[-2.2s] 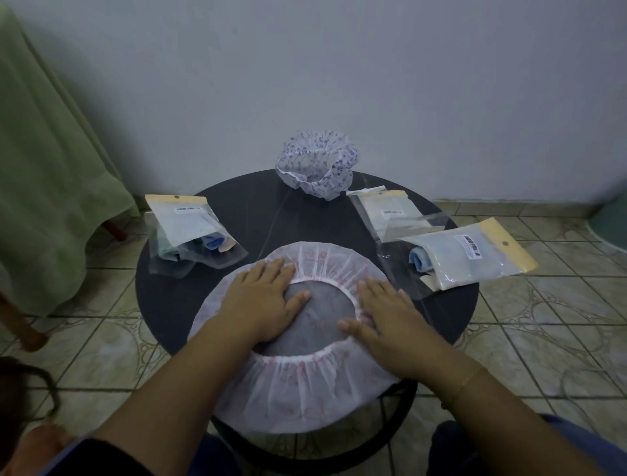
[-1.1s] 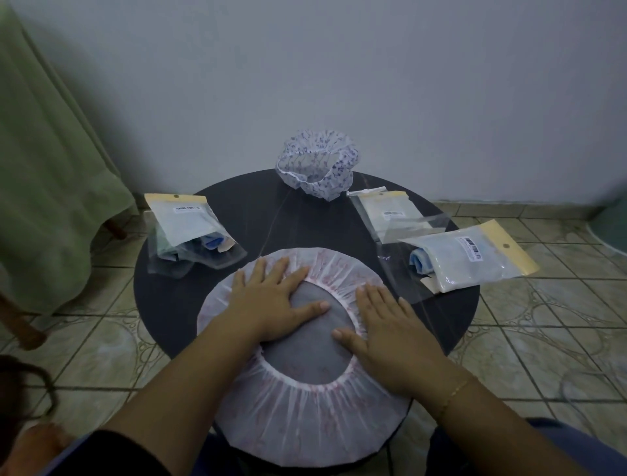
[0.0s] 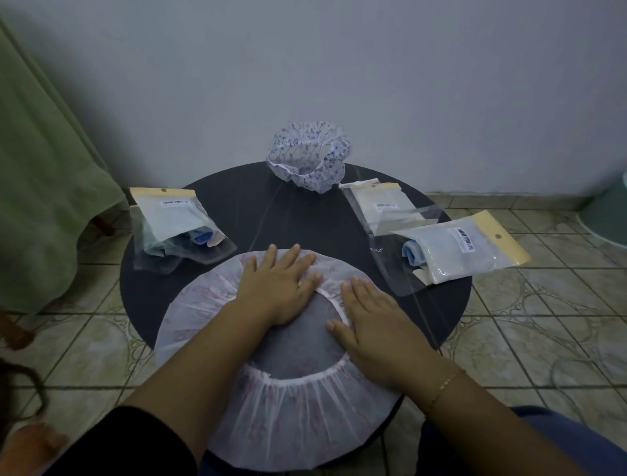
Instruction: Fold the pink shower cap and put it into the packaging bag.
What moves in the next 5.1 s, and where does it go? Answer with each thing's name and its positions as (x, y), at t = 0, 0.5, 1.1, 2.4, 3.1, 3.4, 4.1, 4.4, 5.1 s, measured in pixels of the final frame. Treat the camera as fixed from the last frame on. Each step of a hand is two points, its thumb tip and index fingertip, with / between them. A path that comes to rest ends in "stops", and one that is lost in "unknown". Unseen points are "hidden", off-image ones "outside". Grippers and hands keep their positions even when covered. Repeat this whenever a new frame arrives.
pink shower cap: (286, 355) (305, 338) (291, 323) (290, 328) (292, 325) (295, 323) (279, 300) (281, 285) (289, 297)
left hand: (319, 272)/(314, 249) (282, 286)/(260, 259) (249, 343)/(235, 255) (269, 375)/(233, 281) (218, 448)/(229, 289) (216, 392)/(236, 327) (196, 285)/(176, 317) (194, 281)/(171, 313) (241, 276)/(238, 279)
right hand: (328, 316)/(342, 274) (339, 289)/(359, 254) (325, 302)/(350, 299) (318, 304)/(331, 258) (364, 298)/(347, 285) (384, 316)/(351, 300) (383, 343)/(356, 301) (361, 324)/(360, 313) (349, 275)/(351, 261)

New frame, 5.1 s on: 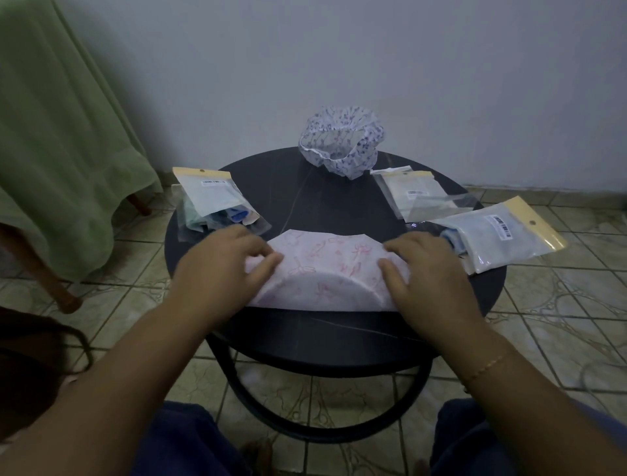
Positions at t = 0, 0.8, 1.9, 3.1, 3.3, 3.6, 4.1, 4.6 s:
pink shower cap: (323, 273) (319, 276) (319, 254) (326, 246) stops
left hand: (280, 250)/(275, 253) (304, 277)/(303, 245) (311, 258)/(288, 295) (352, 305)/(346, 307) (352, 302)/(345, 304) (347, 294)/(345, 284) (342, 286)/(338, 265) (344, 298)/(357, 282)
right hand: (383, 255)/(384, 243) (337, 274)/(339, 244) (355, 261)/(351, 243) (360, 320)/(350, 292) (360, 306)/(358, 306) (364, 284)/(362, 273) (364, 282)/(367, 275) (364, 279)/(360, 277)

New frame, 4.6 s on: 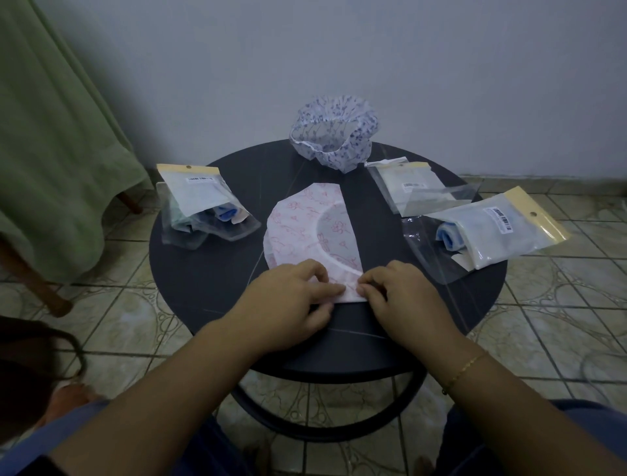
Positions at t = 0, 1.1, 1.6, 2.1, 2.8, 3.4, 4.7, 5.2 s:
pink shower cap: (313, 242) (319, 237) (321, 233) (320, 235) (322, 235) (322, 234) (323, 235) (329, 237)
left hand: (337, 300)/(350, 283) (329, 270)/(329, 271) (328, 267)/(312, 246) (305, 267)/(332, 256) (325, 281)/(315, 277) (312, 250)/(306, 252) (316, 273)/(314, 265) (328, 264)/(313, 261)
right hand: (358, 279)/(355, 277) (358, 264)/(352, 255) (361, 262)/(358, 251) (360, 275)/(342, 259) (362, 274)/(350, 267) (357, 256)/(358, 246) (354, 273)/(342, 251) (353, 266)/(347, 267)

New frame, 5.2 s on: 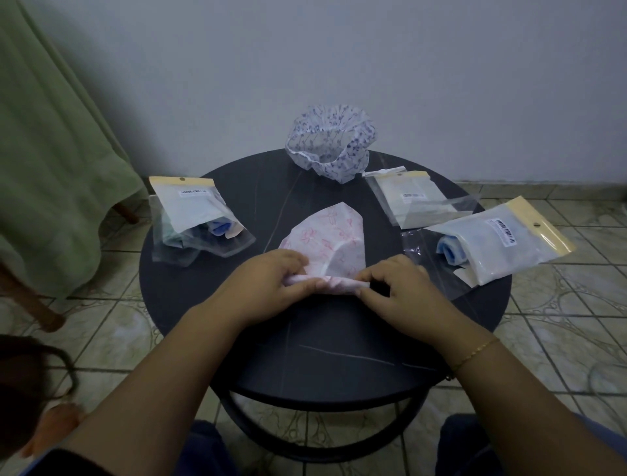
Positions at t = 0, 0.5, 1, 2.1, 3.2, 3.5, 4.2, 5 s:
pink shower cap: (326, 253) (329, 255) (328, 252) (333, 269) (337, 268) (341, 274) (335, 278) (326, 273)
left hand: (325, 282)/(309, 278) (311, 265)/(302, 267) (307, 264)/(319, 252) (328, 276)/(301, 272) (324, 271)/(333, 252) (341, 281)/(330, 275) (330, 272)/(316, 272) (329, 265)/(318, 253)
right hand: (351, 284)/(345, 284) (352, 270)/(359, 265) (350, 285)/(332, 254) (353, 280)/(360, 274) (338, 290)/(335, 259) (343, 300)/(334, 271) (353, 271)/(351, 271) (333, 272)/(327, 264)

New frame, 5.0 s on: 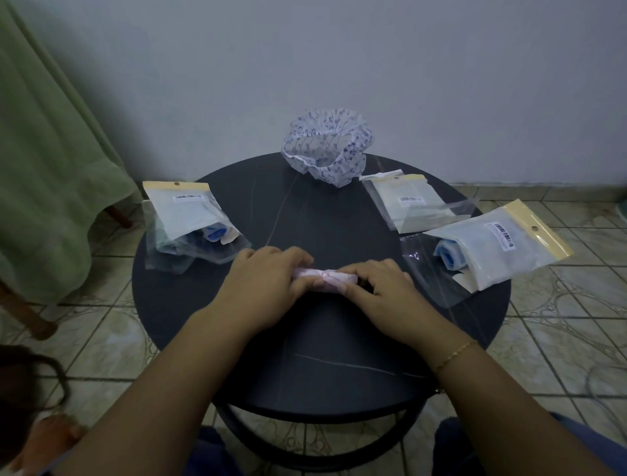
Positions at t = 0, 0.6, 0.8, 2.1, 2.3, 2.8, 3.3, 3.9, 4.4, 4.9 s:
pink shower cap: (323, 280) (317, 274) (317, 278) (337, 291) (341, 293) (361, 238) (435, 205) (432, 209) (379, 260) (392, 277)
clear packaging bag with white strip: (384, 200) (384, 200) (384, 200) (384, 200) (384, 200) (384, 200) (391, 199) (373, 205) (323, 254) (299, 244)
left hand: (326, 272)/(316, 259) (306, 253)/(307, 239) (305, 258)/(296, 229) (299, 278)/(277, 267) (325, 291)/(316, 272) (358, 264)/(334, 233) (385, 217)/(383, 200) (354, 227)/(366, 217) (334, 309)/(334, 304) (331, 283)/(327, 283)
right hand: (331, 279)/(324, 270) (327, 274)/(317, 242) (331, 287)/(322, 243) (364, 303)/(360, 294) (353, 303)/(349, 311) (371, 263)/(366, 244) (434, 217)/(437, 203) (435, 223)/(436, 215) (393, 272)/(385, 253) (429, 278)/(405, 276)

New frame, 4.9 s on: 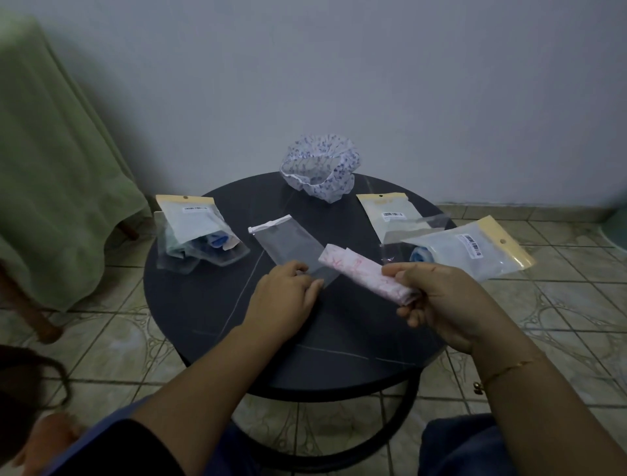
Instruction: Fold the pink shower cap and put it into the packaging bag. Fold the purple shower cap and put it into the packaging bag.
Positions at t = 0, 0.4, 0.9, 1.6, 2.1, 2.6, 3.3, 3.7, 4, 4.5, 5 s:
pink shower cap: (366, 274) (362, 273) (349, 273) (318, 261) (293, 236) (277, 214) (243, 196) (241, 196) (239, 202) stops
clear packaging bag with white strip: (292, 250) (293, 241) (294, 236) (298, 234) (289, 234) (273, 213) (242, 198) (236, 195) (234, 203) stops
purple patterned shower cap: (320, 168) (320, 168) (320, 168) (320, 168) (320, 168) (320, 168) (320, 168) (316, 172) (325, 187) (311, 234) (301, 247)
left hand: (318, 283)/(315, 284) (312, 279)/(311, 273) (316, 274)/(305, 244) (318, 290)/(306, 254) (313, 282)/(306, 257) (286, 257)/(288, 245) (261, 221)/(257, 199) (290, 210)/(290, 218) (291, 209)/(297, 214) (295, 223)/(283, 223) (260, 227)/(287, 230)
right hand: (397, 275)/(377, 273) (391, 274)/(371, 272) (378, 278)/(359, 276) (334, 262)/(322, 257) (314, 261)/(308, 246) (289, 234)/(284, 223) (300, 214)/(297, 201) (312, 205)/(312, 189) (314, 215)/(316, 189) (302, 296)/(272, 265) (360, 267)/(365, 265)

